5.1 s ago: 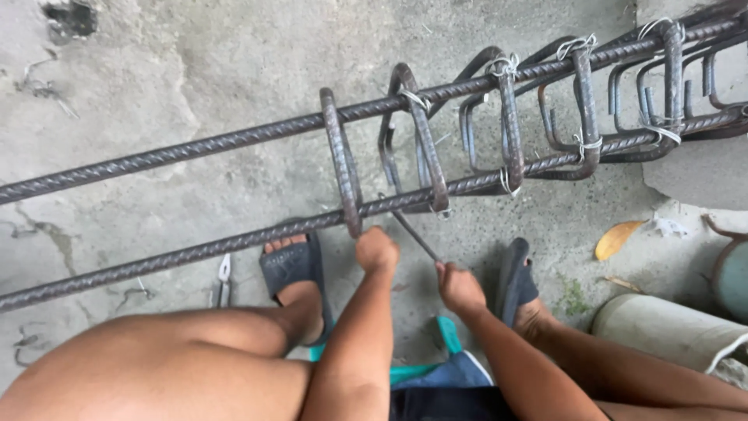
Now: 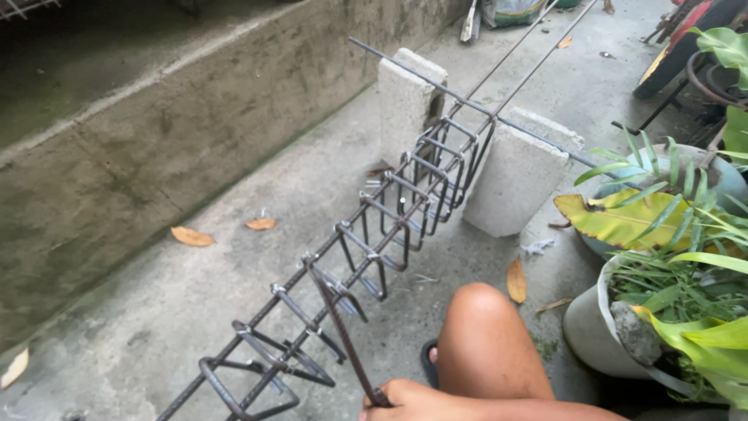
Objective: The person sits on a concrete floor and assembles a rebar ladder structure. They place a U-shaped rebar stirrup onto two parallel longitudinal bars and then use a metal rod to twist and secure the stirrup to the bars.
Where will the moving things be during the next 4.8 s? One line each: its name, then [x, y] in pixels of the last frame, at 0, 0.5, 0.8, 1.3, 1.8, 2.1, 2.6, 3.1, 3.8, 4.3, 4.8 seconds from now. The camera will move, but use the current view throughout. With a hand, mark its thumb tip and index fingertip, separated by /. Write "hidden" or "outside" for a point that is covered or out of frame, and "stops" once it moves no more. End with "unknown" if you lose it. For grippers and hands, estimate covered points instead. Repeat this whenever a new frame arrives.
hooked rebar tying rod: [348, 341] [333, 358] [358, 343] [386, 354] [386, 379] [390, 380] [404, 404] [421, 401] outside outside outside
right hand: [359, 415]/outside [364, 411]/outside [369, 407]/outside [388, 406]/[409, 419] outside outside [430, 418]/[439, 420] outside outside outside outside

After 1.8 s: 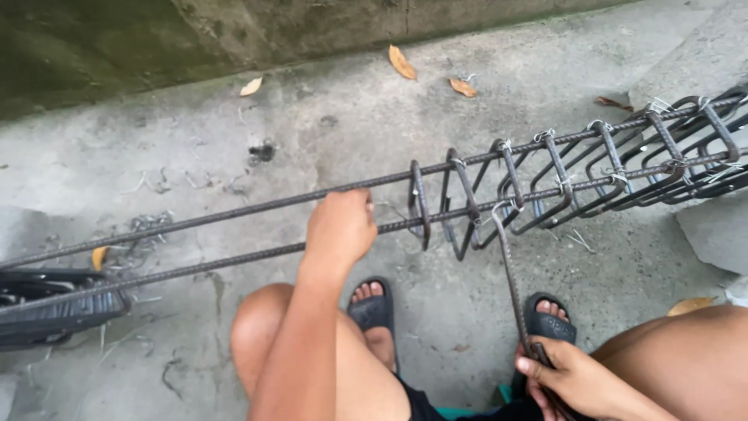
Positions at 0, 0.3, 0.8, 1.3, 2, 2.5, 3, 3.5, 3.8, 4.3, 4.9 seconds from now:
hooked rebar tying rod: [517, 306] [520, 310] [514, 336] [519, 344] [481, 337] [476, 332] [473, 327] [476, 325] [474, 329] [471, 320] [476, 317]
left hand: [365, 213]/[363, 216] [375, 217]/[373, 211] [367, 214]/[363, 208] [375, 210]/[377, 213] [381, 208]/[387, 213] [374, 208]/[385, 211] [372, 209]/[382, 212] [375, 208]/[369, 215] [374, 211]/[368, 217] [374, 213]/[369, 218] [383, 221]/[375, 222]
right hand: [516, 364]/[523, 375] [527, 370]/[540, 380] [535, 366]/[542, 373] [510, 417]/[517, 419] [494, 397]/[504, 401] [491, 394]/[499, 401] [489, 387]/[494, 395] [490, 391]/[498, 400] [487, 389]/[493, 399] [483, 382]/[488, 393] [482, 377]/[491, 383]

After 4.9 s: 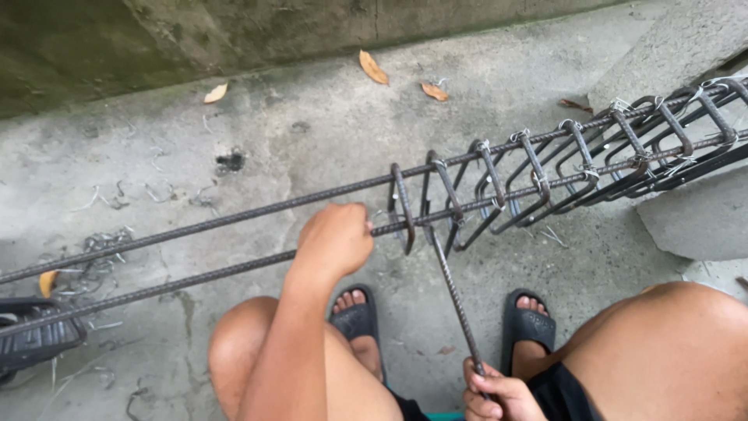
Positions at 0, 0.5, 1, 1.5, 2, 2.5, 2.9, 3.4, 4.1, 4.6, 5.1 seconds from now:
hooked rebar tying rod: [463, 319] [443, 348] [473, 324] [483, 321] [463, 337] [470, 325] [474, 329] [473, 329] [477, 329] [466, 321] [478, 324]
short piece of silver tie wire: [382, 215] [379, 214] [380, 210] [387, 215] hidden hidden hidden hidden [359, 215] [360, 209] [388, 215]
left hand: [365, 227]/[357, 229] [366, 225]/[357, 231] [362, 210]/[360, 216] [358, 207]/[364, 210] [380, 216]/[381, 222] [365, 245]/[373, 229] [376, 241]/[375, 216] [396, 248]/[392, 213] [360, 220]/[364, 211] [355, 200]/[357, 196] [395, 222]/[384, 195]
right hand: [473, 380]/[481, 386] [467, 410]/[468, 409] [476, 372]/[484, 380] [483, 370]/[496, 378] [478, 386]/[496, 382] [471, 382]/[487, 382] [472, 381]/[490, 384] [475, 390]/[489, 390] [484, 379]/[491, 385] [466, 378]/[476, 380] [473, 385]/[483, 380]

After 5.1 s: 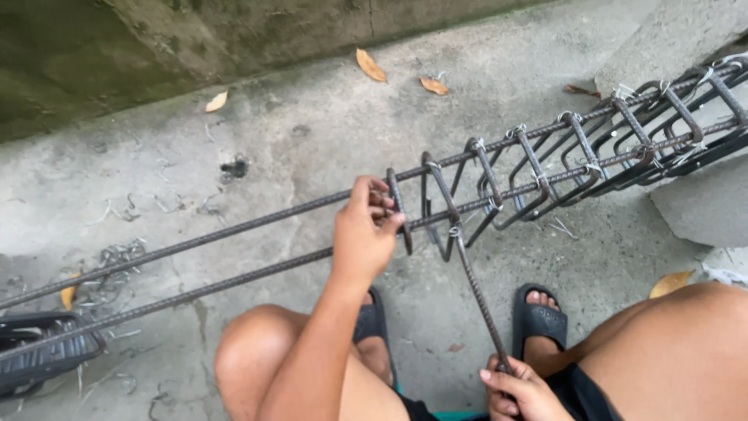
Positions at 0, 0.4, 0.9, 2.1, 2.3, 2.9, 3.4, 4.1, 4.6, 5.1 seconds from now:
short piece of silver tie wire: [390, 212] hidden hidden [404, 197] hidden hidden hidden hidden hidden hidden
left hand: [398, 218]/[386, 192] [390, 204]/[387, 182] [395, 234]/[399, 185] [409, 205]/[406, 193] [404, 215]/[407, 195] [378, 199]/[387, 195] [370, 196]/[382, 199] [388, 234]/[382, 208] [389, 227]/[381, 213] [381, 234]/[390, 221]
right hand: [483, 376]/[493, 371] [480, 378]/[492, 377] [485, 376]/[496, 372] [491, 371]/[504, 374] [490, 370]/[504, 374] [484, 367]/[498, 372] [487, 362]/[493, 362] [491, 373]/[496, 372] [490, 369]/[500, 374] [499, 367]/[509, 370]

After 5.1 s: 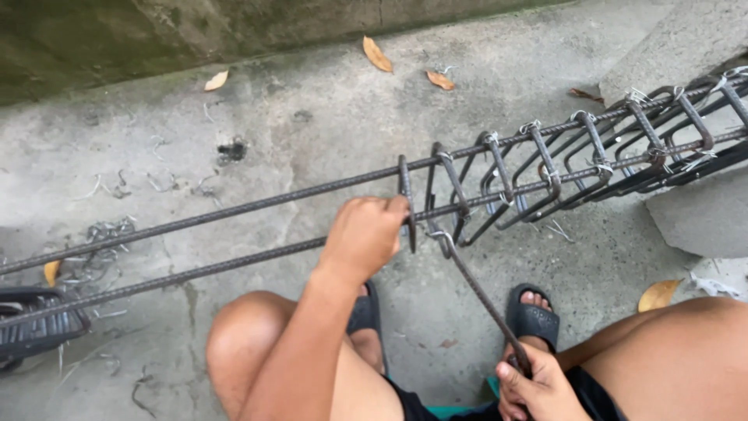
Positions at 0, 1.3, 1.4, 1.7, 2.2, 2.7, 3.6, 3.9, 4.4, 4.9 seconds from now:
hooked rebar tying rod: [487, 306] [520, 240] [509, 216] [536, 208] [528, 224] [540, 286] [557, 260] [546, 278] [463, 286] [509, 311]
rectangular rebar stirrup: [407, 202] [410, 201] [411, 202] [410, 212] [405, 220] [403, 215] [404, 214] [399, 218] [403, 216] [405, 216]
short piece of silver tie wire: hidden [395, 204] [392, 206] [411, 226] [420, 243] [419, 240] [425, 238] [416, 244] stops
left hand: [388, 229]/[397, 217] [427, 235]/[423, 240] [437, 236]/[432, 235] [441, 279]/[438, 231] [417, 254]/[432, 256] [436, 253]/[444, 260] [442, 254]/[452, 253] [439, 258]/[453, 264] [444, 258]/[449, 249] [438, 261]/[444, 248]
right hand: [499, 369]/[508, 373] [538, 263]/[558, 280] [531, 239]/[536, 243] [572, 225]/[574, 244] [570, 249]/[564, 261] [614, 320]/[565, 303] [631, 284]/[585, 270] [609, 297]/[566, 291] [484, 310]/[491, 318] [552, 359]/[521, 311]

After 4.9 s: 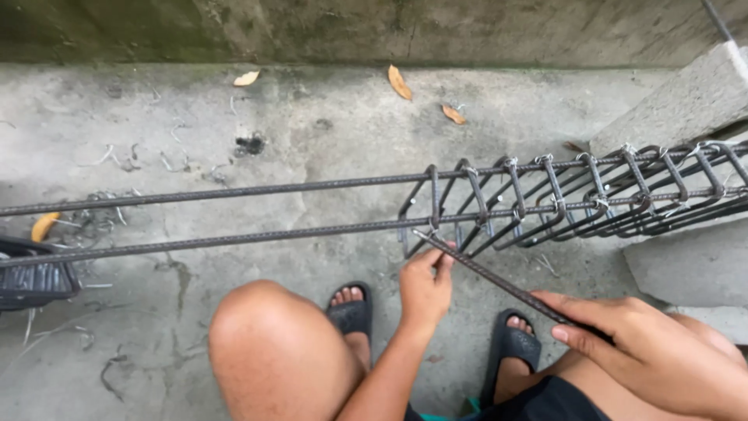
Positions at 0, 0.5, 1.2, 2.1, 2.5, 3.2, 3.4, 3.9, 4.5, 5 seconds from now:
hooked rebar tying rod: [520, 295] [505, 307] [470, 337] [474, 313] [504, 283] [495, 328] [500, 328] [505, 326] [480, 342] [448, 343]
rectangular rebar stirrup: [424, 210] [444, 200] [450, 199] [421, 201] [425, 202] [421, 201] [418, 204] [429, 199] [429, 199] [426, 210]
short piece of silver tie wire: [431, 234] [425, 231] [420, 232] [414, 240] [423, 243] [419, 245] [417, 246] [421, 242] [439, 232] [439, 232]
left hand: [449, 255]/[455, 244] [448, 251]/[450, 243] [430, 260]/[404, 214] [415, 234]/[418, 234] [418, 240]/[415, 235] [414, 240]/[413, 236] [410, 240]/[410, 238] [406, 232]/[404, 237] [436, 236]/[437, 230] [468, 185]/[462, 146]
right hand: [557, 336]/[530, 296] [536, 350]/[516, 307] [521, 403]/[487, 373] [531, 381]/[528, 375] [573, 330]/[575, 313] [542, 380]/[510, 372] [551, 380]/[529, 367] [537, 376]/[539, 391] [519, 398]/[501, 402] outside/[515, 412]

